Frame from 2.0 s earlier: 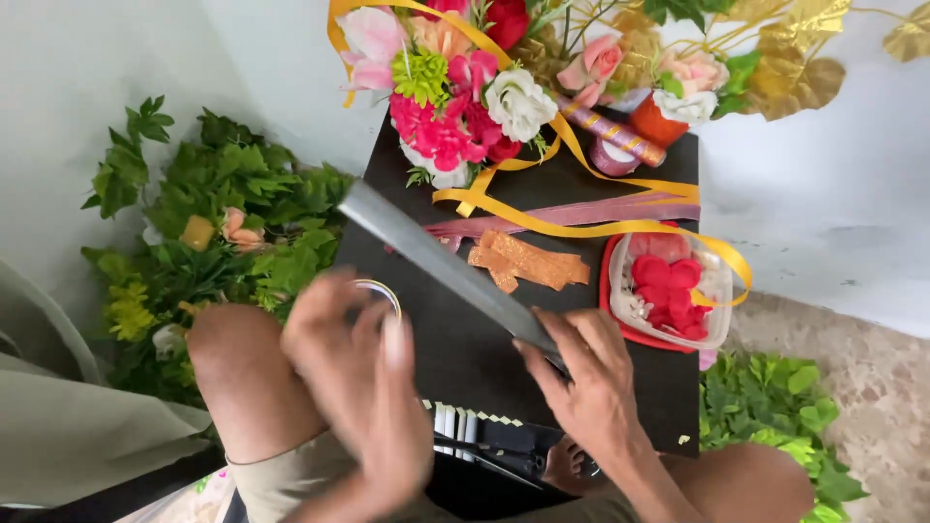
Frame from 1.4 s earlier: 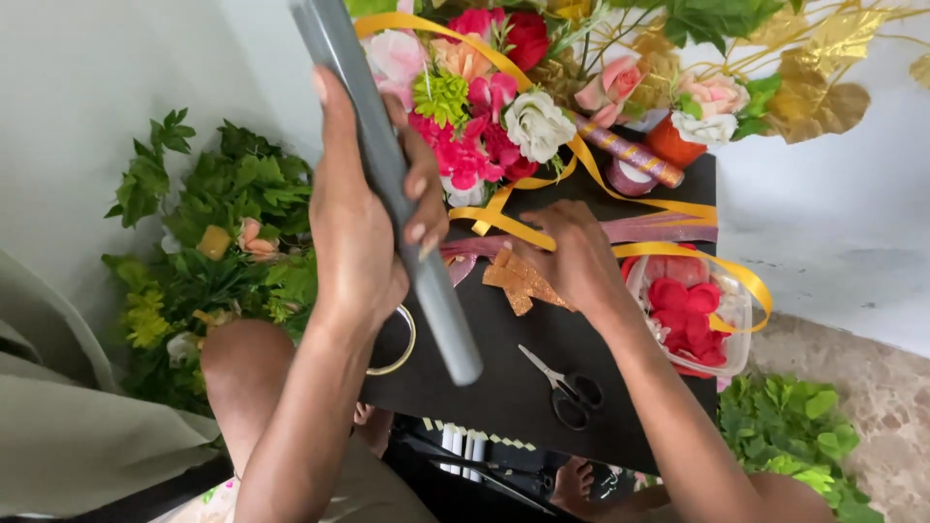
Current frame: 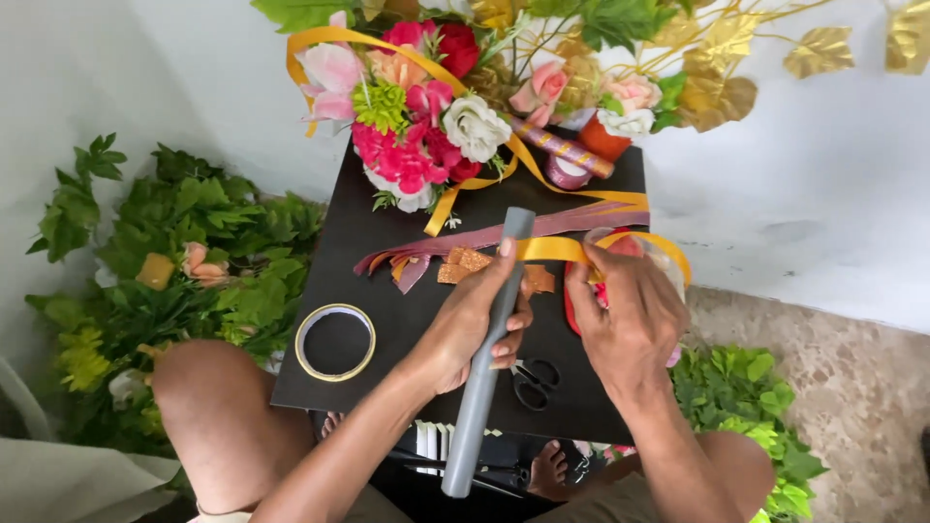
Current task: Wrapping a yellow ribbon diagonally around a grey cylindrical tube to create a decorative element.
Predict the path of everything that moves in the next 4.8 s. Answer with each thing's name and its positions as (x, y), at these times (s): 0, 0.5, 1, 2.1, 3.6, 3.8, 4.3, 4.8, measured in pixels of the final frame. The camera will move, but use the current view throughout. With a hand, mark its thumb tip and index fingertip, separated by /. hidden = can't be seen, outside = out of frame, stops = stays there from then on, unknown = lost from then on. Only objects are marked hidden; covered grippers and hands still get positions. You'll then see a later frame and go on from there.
grey cylindrical tube: (488, 352) (472, 345) (488, 368) (507, 370) (501, 350) stops
yellow satin ribbon: (651, 240) (668, 311) (582, 418) (576, 369) (562, 367) stops
left hand: (509, 236)/(532, 289) (506, 250)/(513, 299) (548, 308)/(536, 350) (554, 296)/(544, 348) (565, 306)/(566, 340) (567, 312)/(560, 341) (566, 312)/(537, 355) (566, 311)/(534, 354)
right hand: (586, 253)/(584, 247) (746, 344)/(756, 326) (668, 512)/(659, 469) (578, 326)/(578, 321) (567, 324)/(581, 269) (568, 330)/(570, 284) stops

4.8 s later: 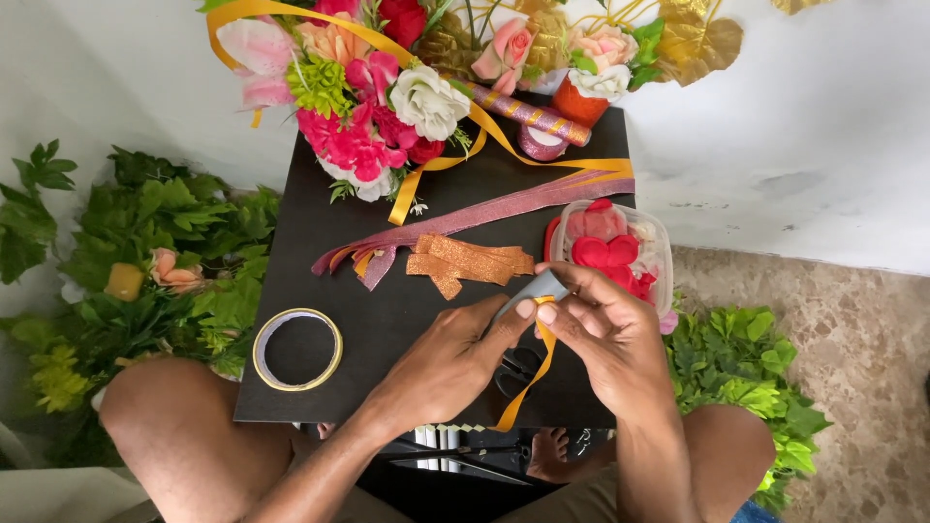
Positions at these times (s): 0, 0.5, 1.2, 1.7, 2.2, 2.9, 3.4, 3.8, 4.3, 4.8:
grey cylindrical tube: (468, 353) (472, 351) (474, 356) (477, 371) (476, 367) (459, 377) stops
yellow satin ribbon: (542, 365) (544, 362) (538, 369) (546, 387) (545, 385) (536, 392) stops
small piece of tape: hidden hidden hidden hidden hidden (616, 377) (580, 348) (575, 343) (571, 340) (570, 337)
left hand: (533, 303)/(503, 350) (528, 301)/(522, 354) (547, 317)/(522, 363) (558, 336)/(544, 370) (557, 333)/(538, 371) (560, 347)/(520, 374) (559, 350)/(513, 379) (559, 347)/(512, 380) stops
right hand: (542, 315)/(542, 265) (546, 318)/(547, 275) (584, 388)/(585, 379) (486, 439)/(481, 439) (485, 435)/(480, 444) (625, 387)/(619, 385) (589, 351)/(602, 360) (580, 344)/(587, 350) (575, 344)/(592, 351) (580, 343)/(586, 342)

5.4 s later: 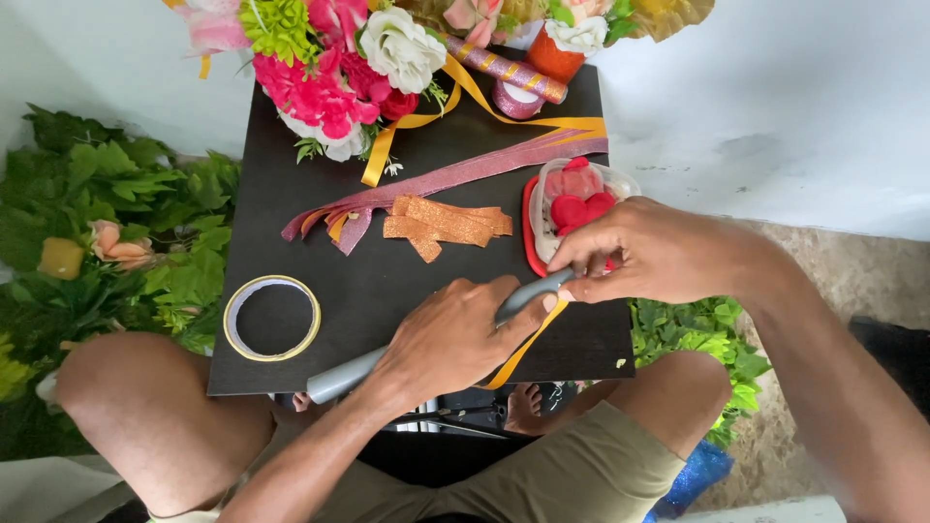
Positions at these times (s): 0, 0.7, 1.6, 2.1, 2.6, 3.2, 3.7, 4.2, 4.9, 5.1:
grey cylindrical tube: (443, 331) (442, 333) (464, 329) (460, 319) (462, 318) (464, 331) (473, 318) (466, 309) (469, 317) (469, 323)
yellow satin ribbon: (526, 343) (531, 341) (540, 326) (540, 310) (548, 308) (545, 309) (555, 298) (543, 298) stops
small piece of tape: (561, 292) (559, 287) (522, 238) hidden hidden hidden hidden hidden hidden hidden
left hand: (549, 304)/(506, 327) (542, 288)/(512, 320) (516, 244)/(514, 308) (492, 211)/(497, 295) (481, 207)/(489, 290) (482, 217)/(484, 300) (501, 228)/(514, 303) (494, 222)/(496, 294) (482, 209)/(491, 292) (480, 213)/(489, 297)
right hand: (568, 298)/(551, 284) (567, 289)/(551, 281) (524, 287)/(531, 293) (516, 258)/(519, 279) (513, 259)/(513, 276) (509, 265)/(507, 263) (520, 258)/(499, 250) (517, 259)/(504, 263) (506, 261)/(504, 275) (506, 262)/(497, 254)

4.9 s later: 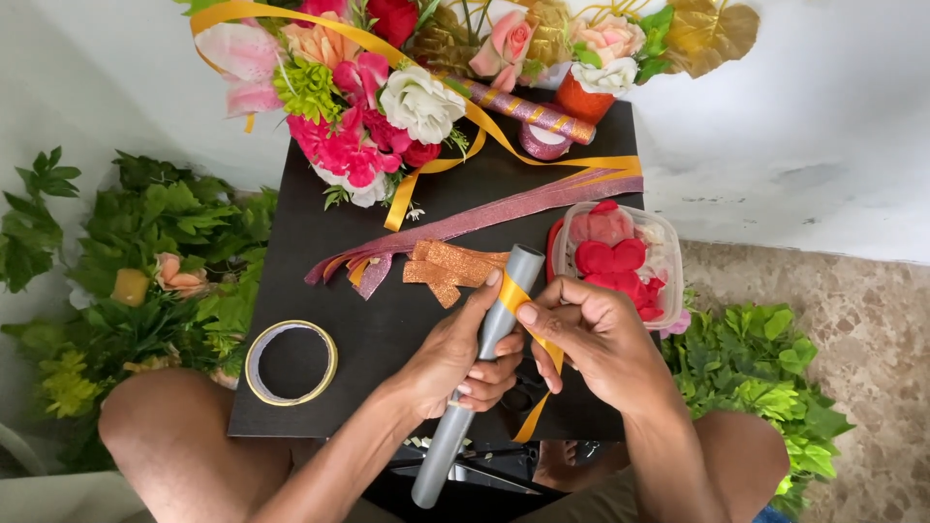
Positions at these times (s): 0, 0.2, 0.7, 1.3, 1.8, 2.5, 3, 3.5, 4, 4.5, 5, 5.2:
grey cylindrical tube: (477, 376) (478, 382) (489, 363) (476, 360) (477, 368) (478, 378) (493, 352) (487, 349) (478, 346) (481, 352) (483, 359) (484, 360)
small piece of tape: hidden hidden hidden hidden hidden (536, 276) (555, 258) (539, 248) (525, 238) stops
left hand: (493, 264)/(502, 349) (492, 267)/(500, 353) (517, 280)/(526, 364) (489, 255)/(498, 343) (486, 260)/(492, 345) (486, 275)/(484, 356) (512, 276)/(524, 359) (498, 262)/(502, 350) (484, 255)/(491, 344) (485, 258)/(488, 344) (485, 266)/(484, 351) (486, 269)/(484, 353)
right hand: (518, 317)/(517, 330) (518, 320)/(510, 308) (530, 315)/(516, 317) (529, 312)/(523, 328) (526, 313)/(524, 331) (516, 320)/(506, 312) (533, 306)/(520, 300) (527, 307)/(514, 307) (527, 312)/(521, 323) stops

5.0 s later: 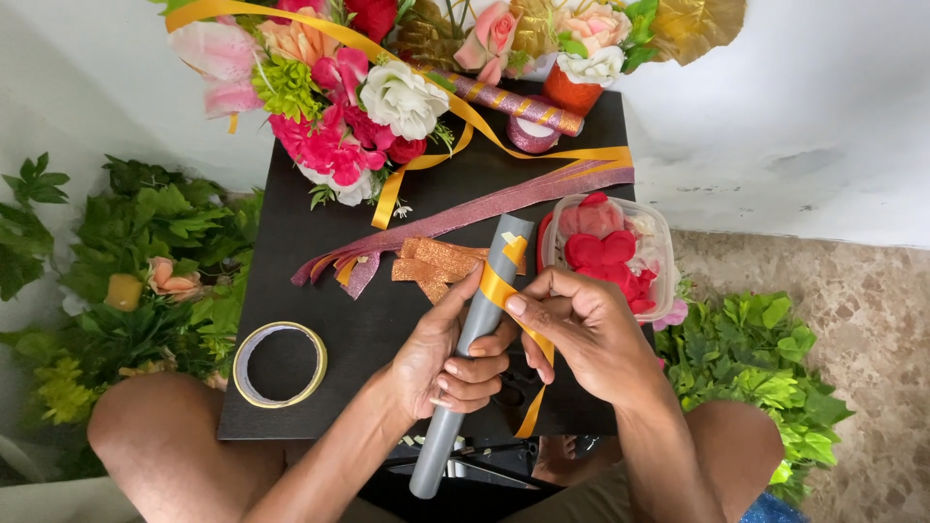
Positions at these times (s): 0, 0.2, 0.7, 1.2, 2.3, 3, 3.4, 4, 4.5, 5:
grey cylindrical tube: (471, 356) (472, 358) (469, 364) (486, 337) (476, 333) (473, 340) (476, 349) (480, 346) (486, 329) (476, 321)
small piece of tape: (509, 237) (508, 239) (509, 243) (529, 229) hidden hidden hidden hidden hidden hidden
left hand: (471, 263)/(472, 348) (472, 266)/(472, 350) (475, 272)/(467, 353) (503, 277)/(513, 353) (488, 256)/(489, 342) (476, 254)/(479, 343) (475, 268)/(474, 355) (486, 258)/(505, 354) (503, 276)/(501, 355) (484, 259)/(488, 341)
right hand: (511, 307)/(510, 319) (511, 309)/(510, 321) (506, 314)/(491, 303) (521, 299)/(508, 290) (515, 302)/(510, 314) (513, 304)/(511, 318) (513, 312)/(514, 329) (515, 310)/(503, 312) (517, 298)/(505, 296) (513, 304)/(507, 313)

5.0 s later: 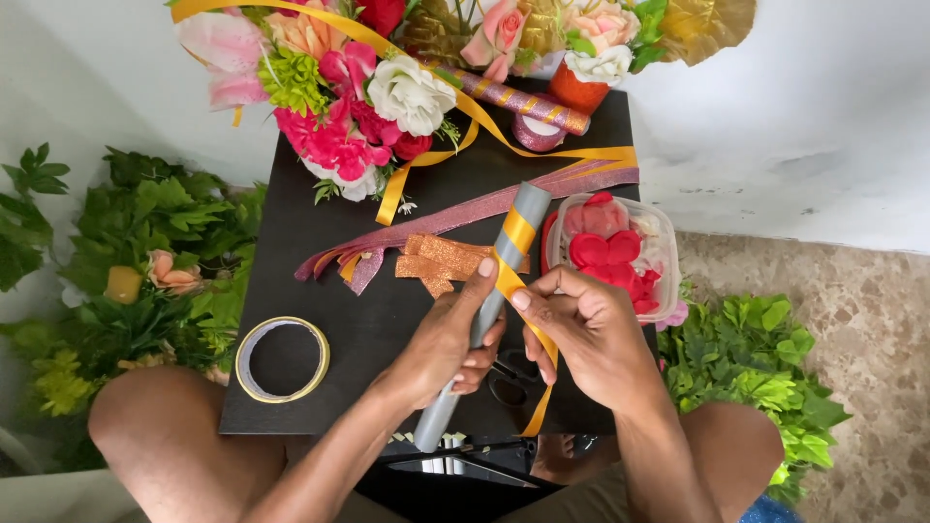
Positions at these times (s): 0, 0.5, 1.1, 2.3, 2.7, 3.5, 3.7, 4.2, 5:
grey cylindrical tube: (481, 318) (484, 324) (486, 334) (494, 318) (483, 310) (492, 325) (492, 326) (498, 325) (500, 311)
left hand: (490, 256)/(493, 339) (488, 254)/(490, 344) (486, 260)/(486, 349) (508, 269)/(505, 348) (491, 249)/(491, 337) (489, 259)/(489, 347) (486, 264)/(484, 351) (497, 266)/(515, 363) (510, 269)/(504, 353)

